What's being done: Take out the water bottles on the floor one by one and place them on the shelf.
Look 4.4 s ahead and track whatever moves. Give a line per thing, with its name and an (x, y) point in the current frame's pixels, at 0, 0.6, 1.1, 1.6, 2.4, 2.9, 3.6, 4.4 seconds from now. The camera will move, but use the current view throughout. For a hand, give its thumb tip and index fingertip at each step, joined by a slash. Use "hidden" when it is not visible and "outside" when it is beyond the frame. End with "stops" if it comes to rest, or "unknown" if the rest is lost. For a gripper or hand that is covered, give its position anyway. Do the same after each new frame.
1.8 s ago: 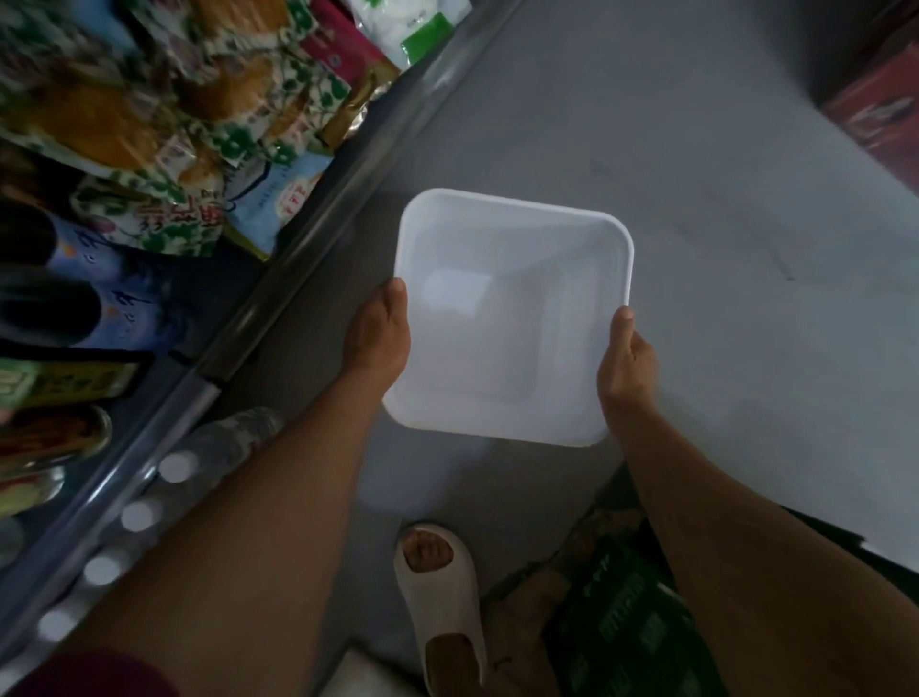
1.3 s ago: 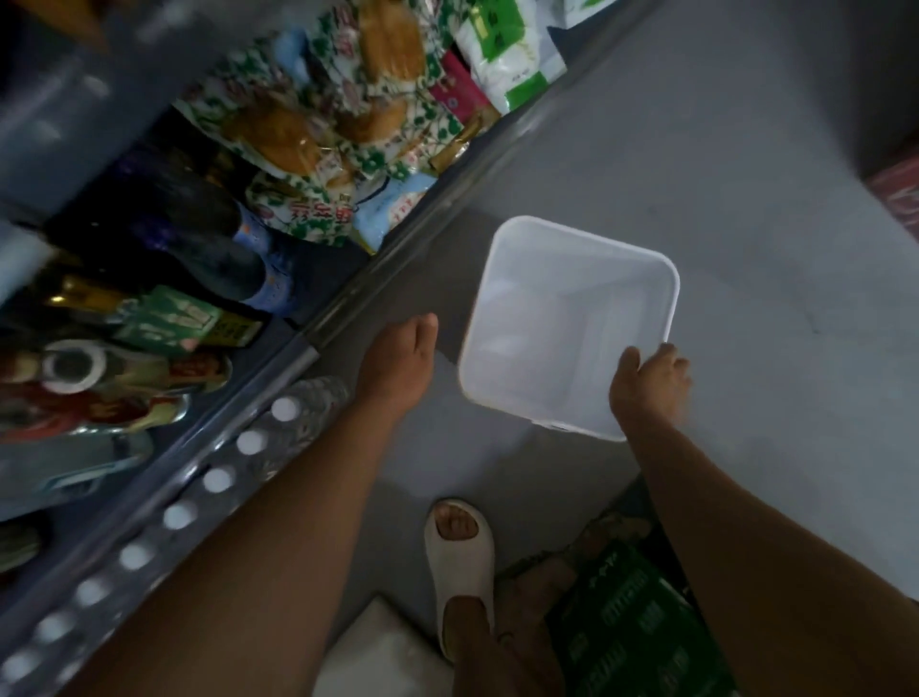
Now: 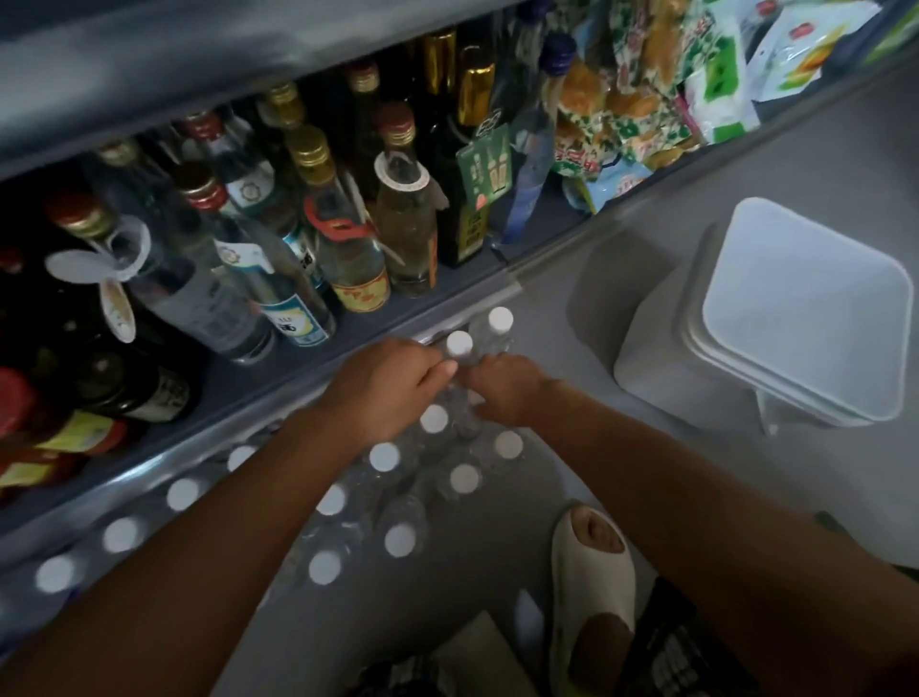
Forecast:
water bottle with red-and-white label: (471, 407) (504, 364) (500, 186) outside outside outside outside outside
left hand: (457, 358)/(420, 386) (441, 320)/(384, 360) (214, 12)/(204, 156) unknown
right hand: (470, 401)/(449, 364) (517, 318)/(535, 287) unknown

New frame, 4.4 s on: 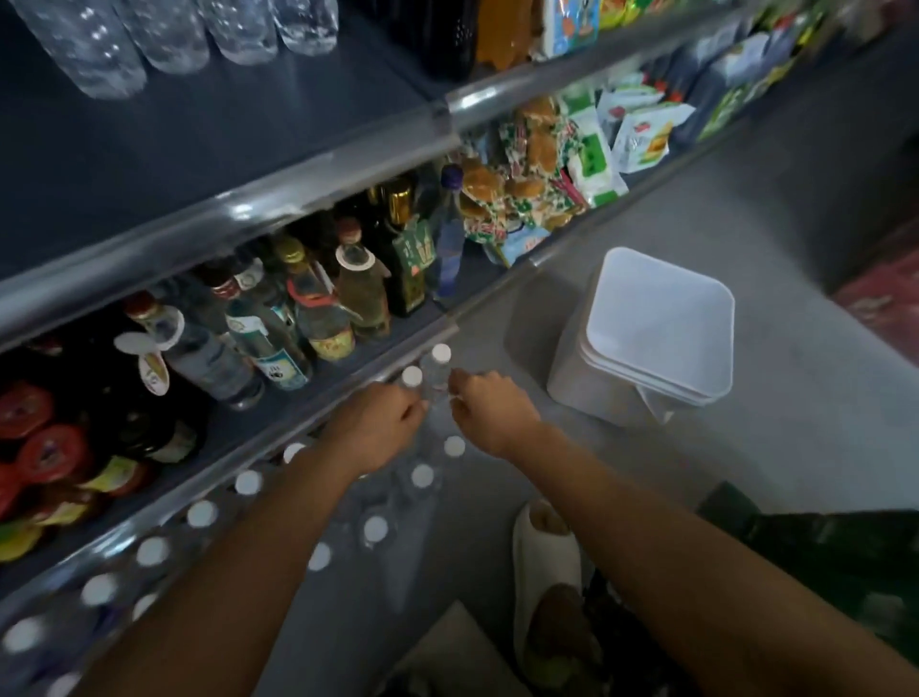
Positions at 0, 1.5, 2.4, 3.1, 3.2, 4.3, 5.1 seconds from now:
water bottle with pale white label: (448, 456) (470, 437) (263, 66) outside outside outside outside
left hand: (427, 398)/(404, 427) (421, 431)/(410, 443) (185, 170)/(192, 213) outside outside outside outside
right hand: (458, 398)/(458, 388) (469, 409)/(485, 393) outside unknown

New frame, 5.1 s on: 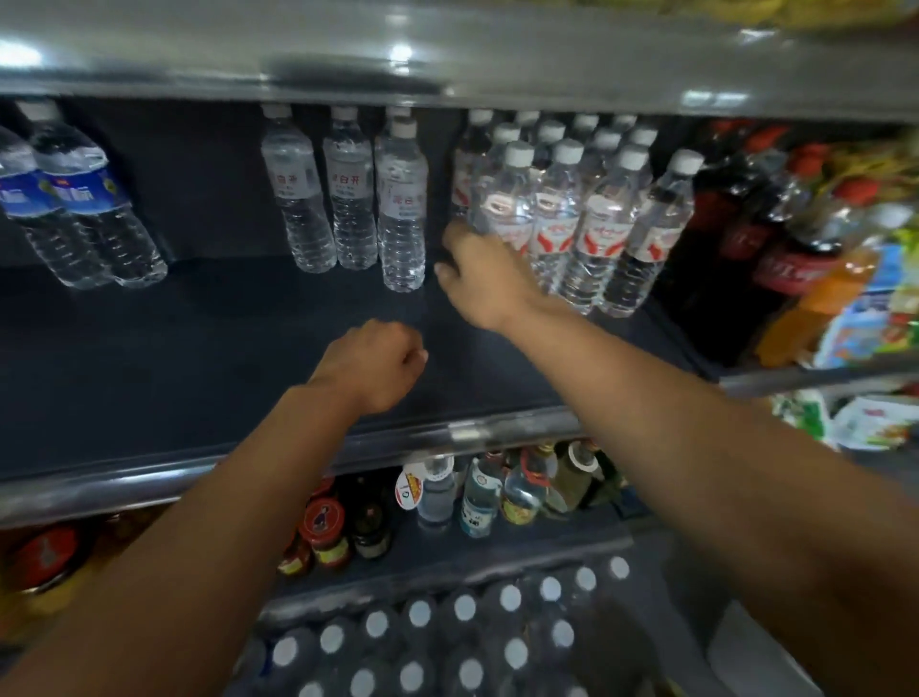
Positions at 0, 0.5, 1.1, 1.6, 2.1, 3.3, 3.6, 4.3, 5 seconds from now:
water bottle with pale white label: outside outside outside outside outside (658, 484) (528, 371) (344, 244) (351, 213)
left hand: (424, 349)/(408, 374) (509, 557)/(487, 578) outside (546, 695)/outside (573, 650)/(556, 663) (542, 461)/(536, 480) (411, 391)/(411, 406) (304, 324)/(300, 344) (322, 330)/(321, 344)
right hand: (444, 259)/(453, 250) (557, 547)/(559, 530) outside outside/(576, 664) (624, 664)/(642, 651) (688, 424)/(681, 398) (550, 288)/(545, 246) (333, 174)/(336, 154) (336, 132)/(330, 116)

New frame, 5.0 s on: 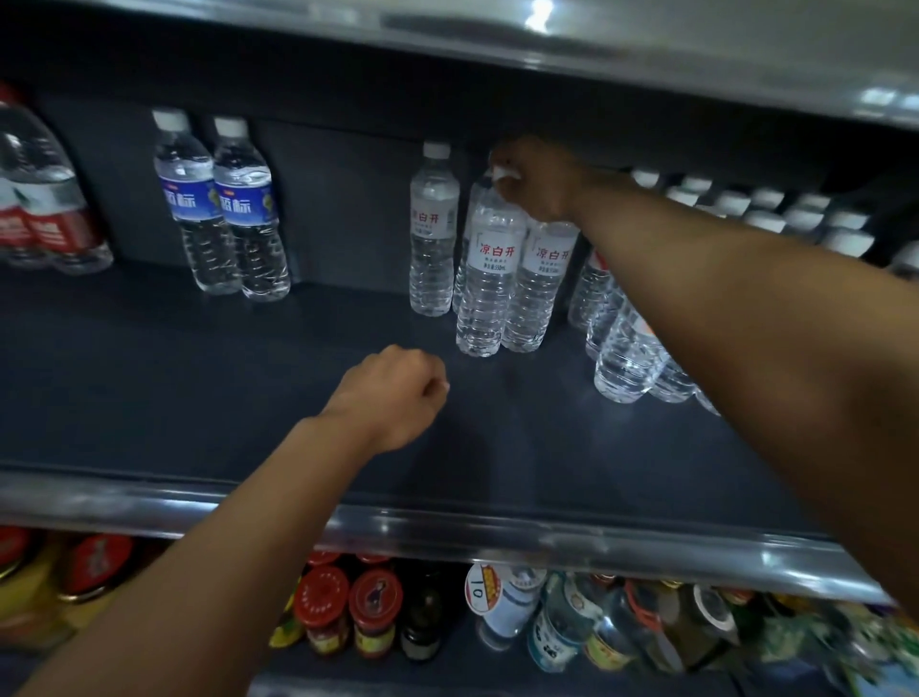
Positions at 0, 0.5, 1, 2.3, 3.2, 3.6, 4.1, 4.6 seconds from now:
water bottle with pale white label: hidden hidden hidden outside outside outside (505, 372) (432, 279)
left hand: (444, 381)/(437, 396) (443, 379)/(436, 395) (460, 371)/(454, 387) outside outside (663, 516)/(640, 539) (412, 354)/(409, 369) (376, 358)/(371, 374)
right hand: (501, 177)/(495, 163) (505, 176)/(497, 159) (522, 195)/(508, 149) outside outside (899, 487)/outside (534, 248)/(587, 271) (428, 199)/(452, 207)

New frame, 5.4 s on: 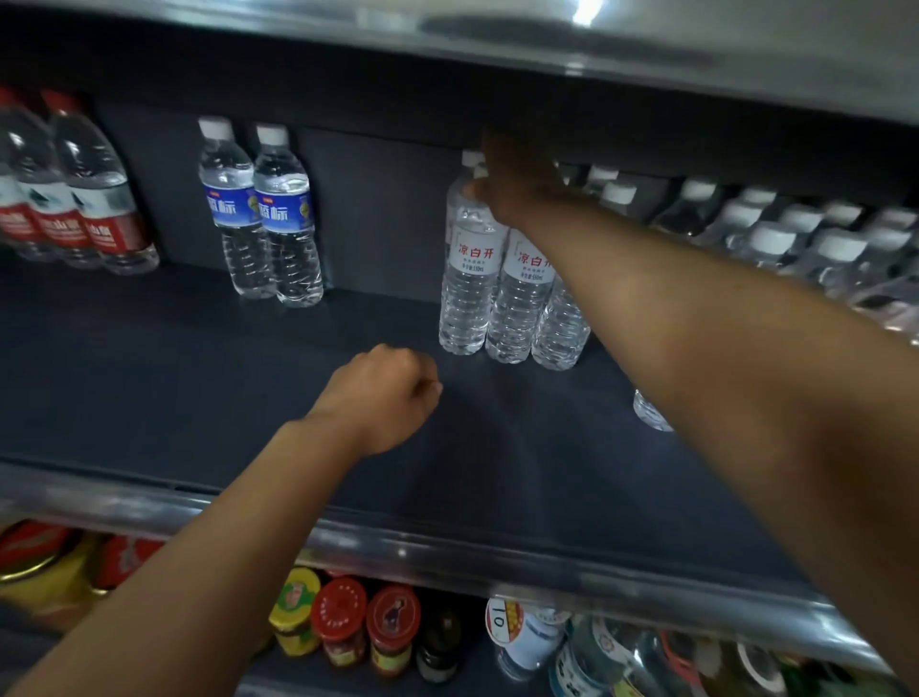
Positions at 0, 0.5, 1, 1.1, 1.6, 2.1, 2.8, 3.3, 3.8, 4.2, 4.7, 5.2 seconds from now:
water bottle with pale white label: (472, 262) (466, 293) stops
left hand: (437, 384)/(431, 394) (468, 395)/(463, 407) (572, 571)/(562, 587) (594, 634)/(581, 645) outside outside outside outside outside outside outside outside
right hand: (464, 187)/(480, 151) (483, 219)/(494, 183) (642, 510)/(654, 522) (675, 591)/(680, 593) outside outside outside outside outside outside outside outside

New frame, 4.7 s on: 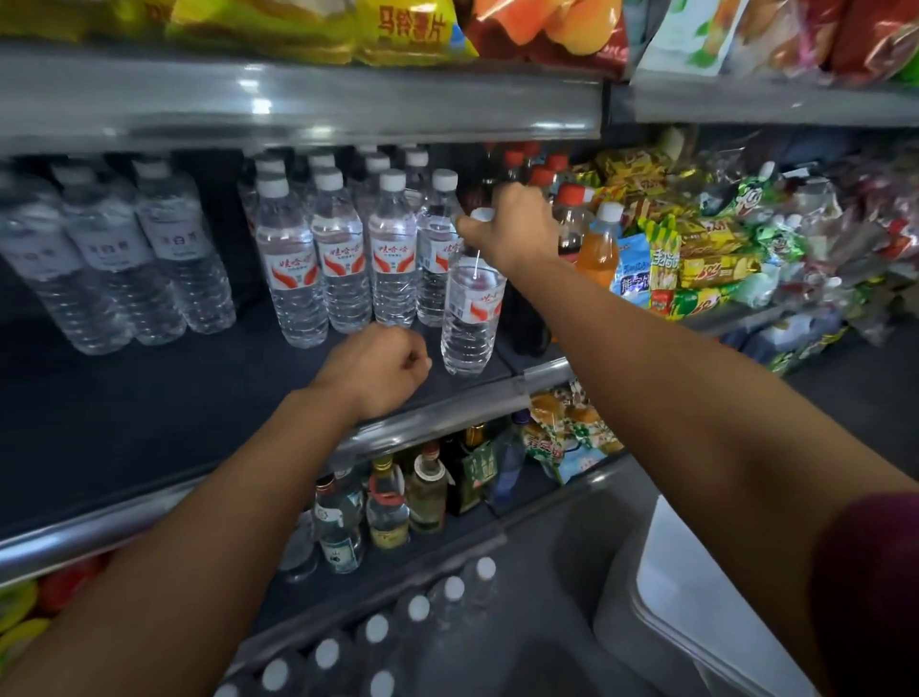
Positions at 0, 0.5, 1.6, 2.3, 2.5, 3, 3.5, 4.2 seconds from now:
water bottle with red-and-white label: (474, 297) (459, 276) (461, 287) stops
water bottle with red-and-white label: (478, 583) (478, 583) (478, 583) (478, 583) (478, 583) (479, 577) (482, 582) (501, 619)
left hand: (426, 358)/(422, 370) (425, 365)/(425, 376) (436, 369)/(433, 379) (447, 632)/(441, 647) (462, 651)/(455, 665) (470, 675)/(464, 686) (454, 694)/(450, 696) (434, 614)/(425, 622)
right hand: (460, 214)/(495, 228) (440, 197)/(482, 207) (465, 218)/(499, 212) (475, 610)/(485, 590) (493, 628)/(501, 603) (488, 582)/(484, 543) (488, 579)/(481, 543) (496, 594)/(509, 566)

